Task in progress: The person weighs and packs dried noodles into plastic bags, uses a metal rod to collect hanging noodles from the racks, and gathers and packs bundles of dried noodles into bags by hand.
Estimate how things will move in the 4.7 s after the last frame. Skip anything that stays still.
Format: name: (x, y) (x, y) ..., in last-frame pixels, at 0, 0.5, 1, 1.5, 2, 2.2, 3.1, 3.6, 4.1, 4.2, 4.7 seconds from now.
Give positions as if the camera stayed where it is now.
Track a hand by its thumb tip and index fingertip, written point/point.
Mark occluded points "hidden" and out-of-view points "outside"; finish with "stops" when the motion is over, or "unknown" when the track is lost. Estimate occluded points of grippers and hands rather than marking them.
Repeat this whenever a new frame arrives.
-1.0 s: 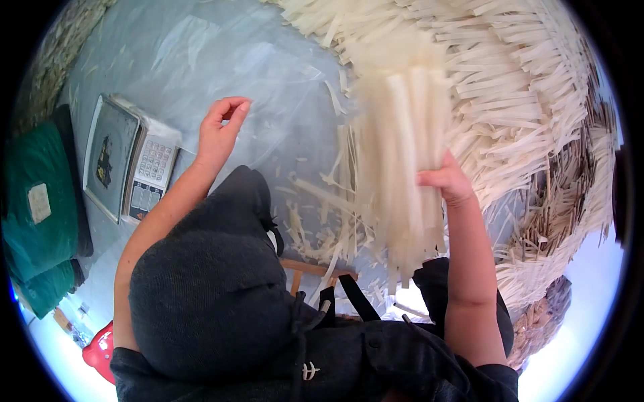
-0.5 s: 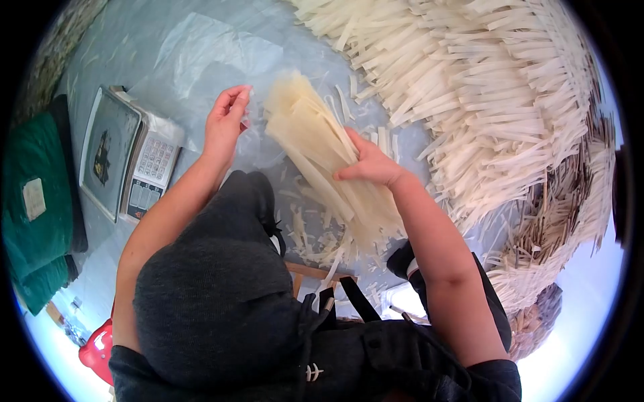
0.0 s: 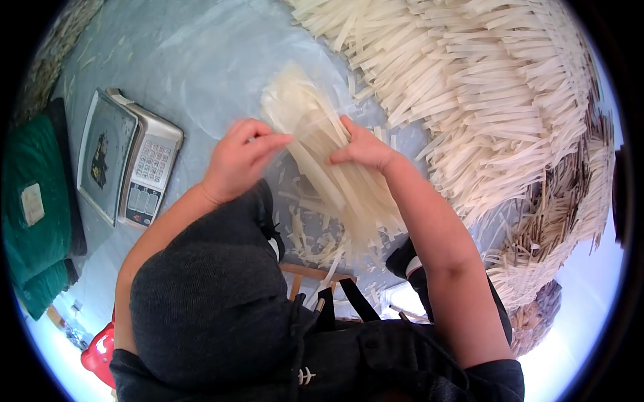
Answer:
large bundle of dried noodles: (331, 158) (284, 154) (266, 158) stops
clear plastic bag: (241, 75) (245, 69) (237, 75) (242, 70) (238, 68) (239, 69) (244, 66) (235, 65) (226, 63) (228, 61) (226, 55)
small bundle of dried noodles: (383, 139) (383, 139) (383, 139) (383, 182) (385, 189) (384, 190) (388, 181) (391, 176) (365, 148) (370, 145) (336, 145)
left hand: (271, 148)/(286, 137) (286, 141)/(300, 132) (268, 139)/(267, 135) (271, 141)/(269, 137) (269, 141)/(268, 136) (268, 141)/(267, 136) (267, 135)/(266, 131) (262, 125)/(267, 121) (266, 123)/(268, 113) (269, 129)/(272, 120) (265, 115)/(267, 112)
right hand: (331, 162)/(326, 120) (262, 133)/(272, 112) (353, 157)/(353, 152) (351, 220)/(355, 215) (389, 200)/(398, 191) (359, 197)/(393, 171) (368, 192)/(385, 175) (378, 185)/(387, 176) (346, 165)/(341, 157) (349, 163)/(344, 157) (341, 176)/(342, 162)

